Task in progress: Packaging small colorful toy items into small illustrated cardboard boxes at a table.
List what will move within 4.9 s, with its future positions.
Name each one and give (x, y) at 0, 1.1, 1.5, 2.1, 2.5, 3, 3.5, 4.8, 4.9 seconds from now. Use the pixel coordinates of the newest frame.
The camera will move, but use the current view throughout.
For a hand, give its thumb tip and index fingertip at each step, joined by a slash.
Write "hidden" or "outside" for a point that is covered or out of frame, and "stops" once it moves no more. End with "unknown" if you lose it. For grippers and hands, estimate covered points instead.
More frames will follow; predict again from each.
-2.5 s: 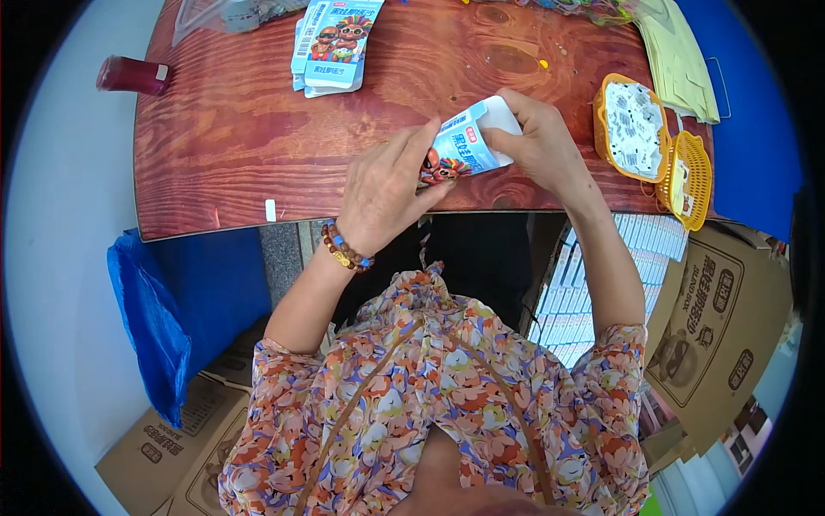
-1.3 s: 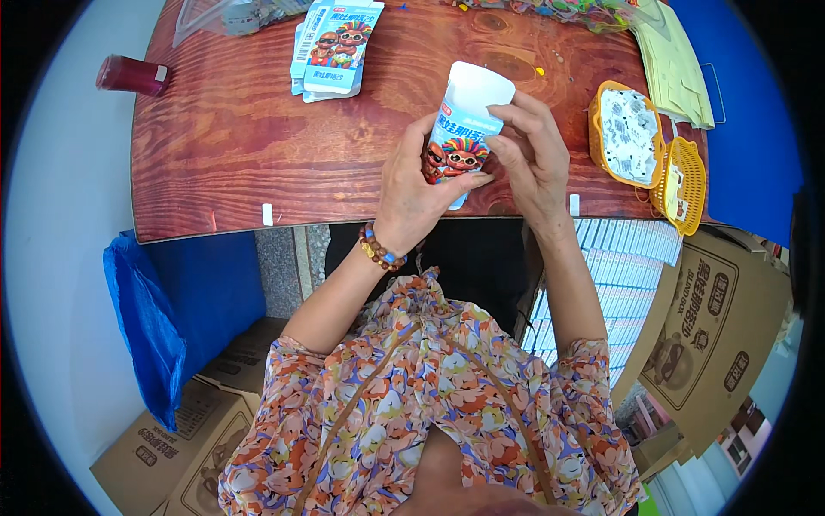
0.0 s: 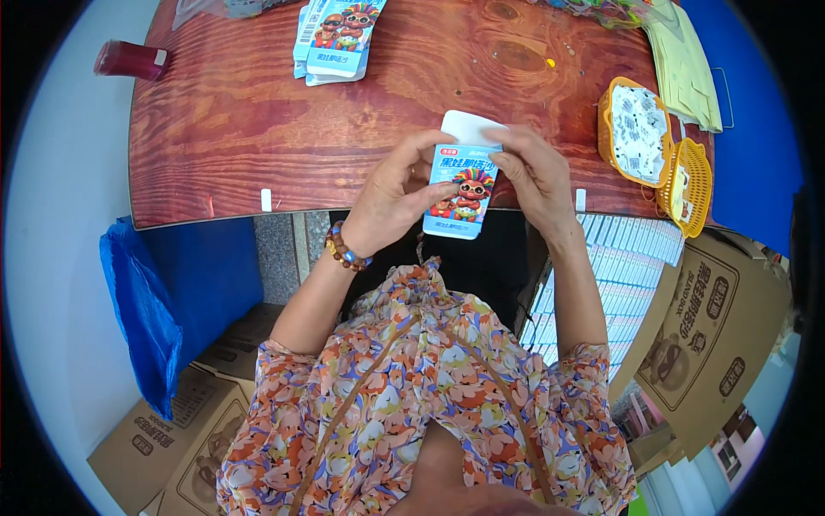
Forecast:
blue illustrated cardboard box: (462, 184) (468, 204) (465, 206) (462, 204) (473, 197) (477, 199) (477, 212) (470, 246) (467, 246)
left hand: (454, 190)/(451, 136) (462, 204)/(454, 143) (462, 204)/(451, 141) (462, 203)/(449, 137) (471, 199)/(473, 135) (474, 190)/(476, 140) (473, 204)/(482, 141) (467, 227)/(483, 176) (467, 230)/(486, 181)
right hand: (489, 163)/(481, 146) (505, 169)/(486, 151) (501, 170)/(488, 148) (504, 186)/(489, 161) (515, 181)/(507, 145) (528, 175)/(515, 140) (535, 180)/(515, 159) (526, 218)/(512, 201) (526, 220)/(511, 202)

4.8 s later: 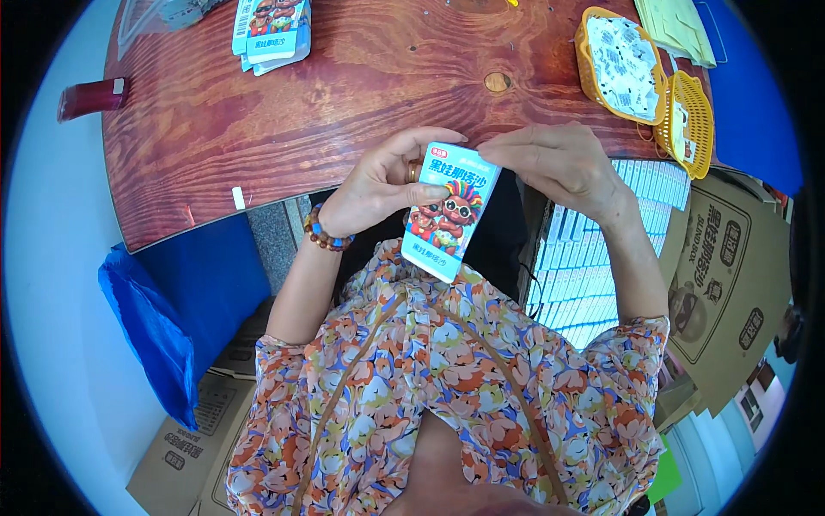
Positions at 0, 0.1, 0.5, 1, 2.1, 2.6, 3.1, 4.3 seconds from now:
blue illustrated cardboard box: (450, 210) (446, 211) (458, 207) (464, 192) (508, 101) (435, 79) (333, 108) (244, 111)
left hand: (444, 190)/(455, 132) (444, 193)/(459, 137) (452, 198)/(461, 138) (458, 183)/(459, 119) (438, 98)/(409, 41) (445, 122)/(373, 36) (363, 138)/(327, 73) (267, 123)/(238, 87)
right hand: (509, 171)/(489, 155) (509, 174)/(487, 157) (514, 164)/(495, 152) (510, 173)/(496, 147) (542, 90)/(516, 75) (431, 105)/(404, 93) outside outside

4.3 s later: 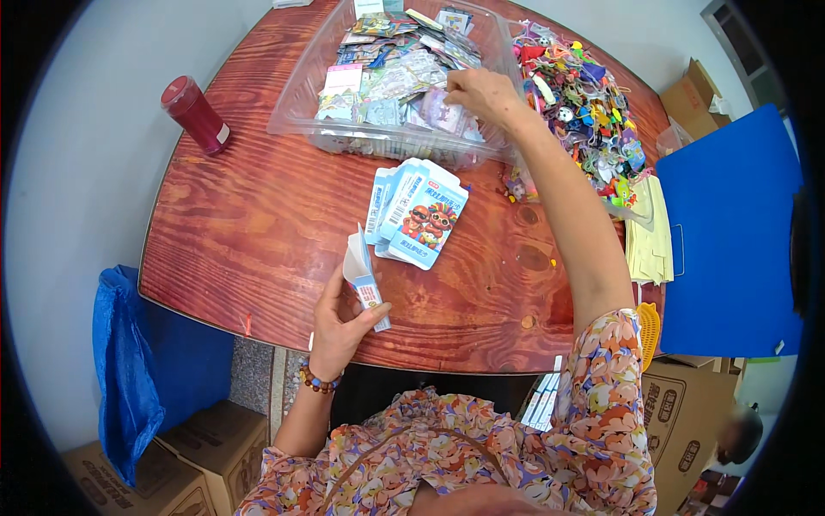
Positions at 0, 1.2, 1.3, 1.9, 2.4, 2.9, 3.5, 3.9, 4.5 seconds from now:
blue illustrated cardboard box: (365, 281) (457, 294) (465, 292) (483, 301) (480, 298) (482, 296) (486, 287) stops
purple and white cartoon packet: (445, 112) (528, 241) (533, 258) (517, 300) (519, 292) (514, 278) (504, 284) hidden hidden
left hand: (386, 305)/(362, 255) (455, 321)/(440, 272) (457, 319)/(448, 272) (473, 324)/(475, 274) (471, 322)/(470, 271) (479, 319)/(466, 268) (478, 313)/(468, 262) (477, 310)/(467, 260) (482, 311)/(474, 257)
right hand: (448, 103)/(454, 93) (546, 233)/(546, 233) (553, 244)/(550, 247) (534, 280)/(537, 280) (537, 274)/(536, 277) (538, 267)/(535, 264) (525, 294)/(527, 280) (592, 217)/(591, 206) (604, 168)/(611, 169)

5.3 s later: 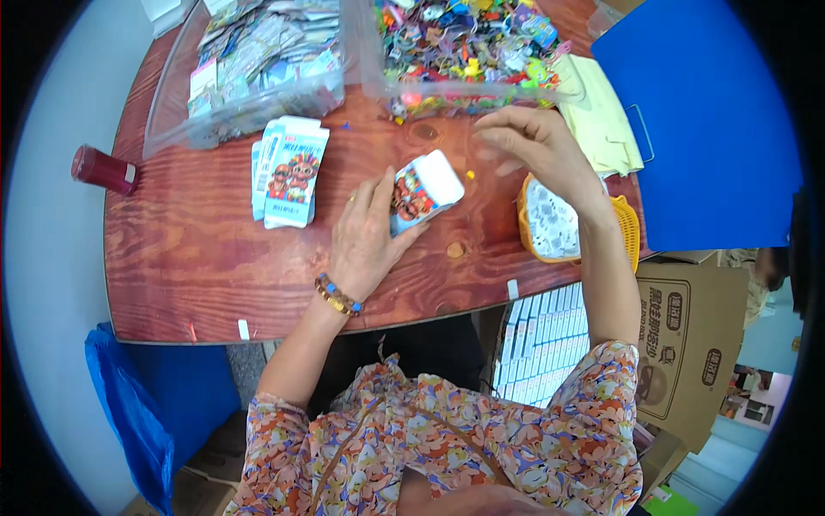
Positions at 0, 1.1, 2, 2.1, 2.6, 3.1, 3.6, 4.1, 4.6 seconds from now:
blue illustrated cardboard box: (421, 192) (431, 208) (454, 244) (457, 243) (466, 245) (488, 247) (497, 247) (474, 247) (472, 249)
left hand: (419, 223)/(391, 168) (429, 242)/(404, 183) (455, 276)/(435, 216) (455, 276)/(436, 216) (461, 277)/(448, 216) (474, 278)/(468, 221) (482, 276)/(477, 218) (470, 275)/(458, 220) (467, 277)/(454, 220)
right hand: (494, 122)/(480, 122) (470, 187)/(471, 181) (545, 218)/(550, 210) (547, 212)/(553, 203) (561, 203)/(554, 201) (560, 209)/(560, 205) (527, 242)/(526, 229) (604, 219)/(606, 222) (620, 220)/(623, 219)

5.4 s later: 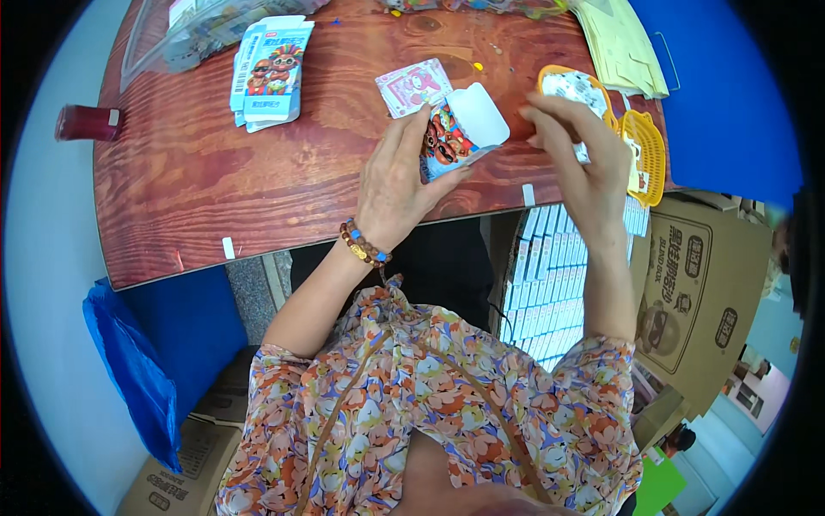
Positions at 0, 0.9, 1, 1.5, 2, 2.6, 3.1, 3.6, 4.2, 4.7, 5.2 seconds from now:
blue illustrated cardboard box: (458, 134) (436, 154) (430, 155) (427, 179) (425, 195) (426, 202) (428, 200) (441, 212) (442, 212) (445, 215) (443, 203)
left hand: (461, 170)/(430, 104) (424, 159)/(402, 117) (416, 161)/(393, 121) (420, 179)/(410, 144) (419, 187)/(414, 151) (425, 190)/(404, 150) (429, 191)/(409, 152) (438, 205)/(425, 157) (443, 200)/(429, 156) (447, 209)/(438, 157) (437, 191)/(437, 155)
right hand: (526, 124)/(520, 97) (461, 154)/(448, 132) (456, 154)/(446, 136) (454, 153)/(443, 142) (450, 167)/(430, 148) (450, 170)/(433, 156) (457, 179)/(437, 161) (459, 182)/(448, 174) (465, 186)/(454, 172) (465, 188)/(454, 178) (484, 181)/(467, 161)

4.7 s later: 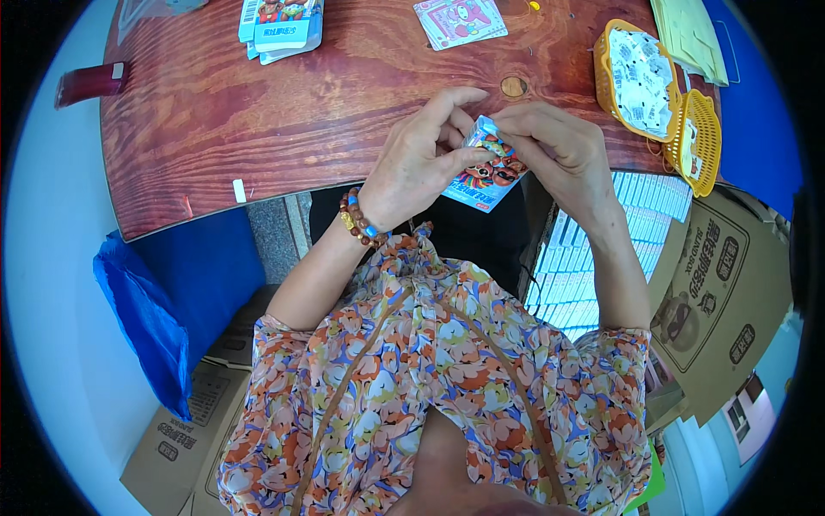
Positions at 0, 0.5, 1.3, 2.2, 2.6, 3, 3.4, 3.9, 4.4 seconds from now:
blue illustrated cardboard box: (487, 165) (486, 151) (496, 155) (592, 225) (573, 215) hidden hidden hidden hidden
blue illustrated cardboard box: (284, 15) (284, 15) (284, 15) (284, 15) (284, 15) outside (315, 18) (416, 104) (431, 109)
left hand: (489, 159)/(483, 98) (480, 136)/(482, 95) (492, 155)/(496, 102) (516, 208)/(528, 162) (432, 160)/(437, 110) (319, 16)/outside (337, 72)/(248, 6) (397, 162)/(381, 73) (428, 158)/(383, 65)
right hand: (512, 136)/(501, 124) (534, 133)/(517, 107) (522, 149)/(521, 112) (597, 233)/(601, 212) (585, 213)/(591, 205) (595, 225)/(601, 216) (605, 184)/(600, 163) (456, 85)/(454, 67) (459, 96)/(444, 87)

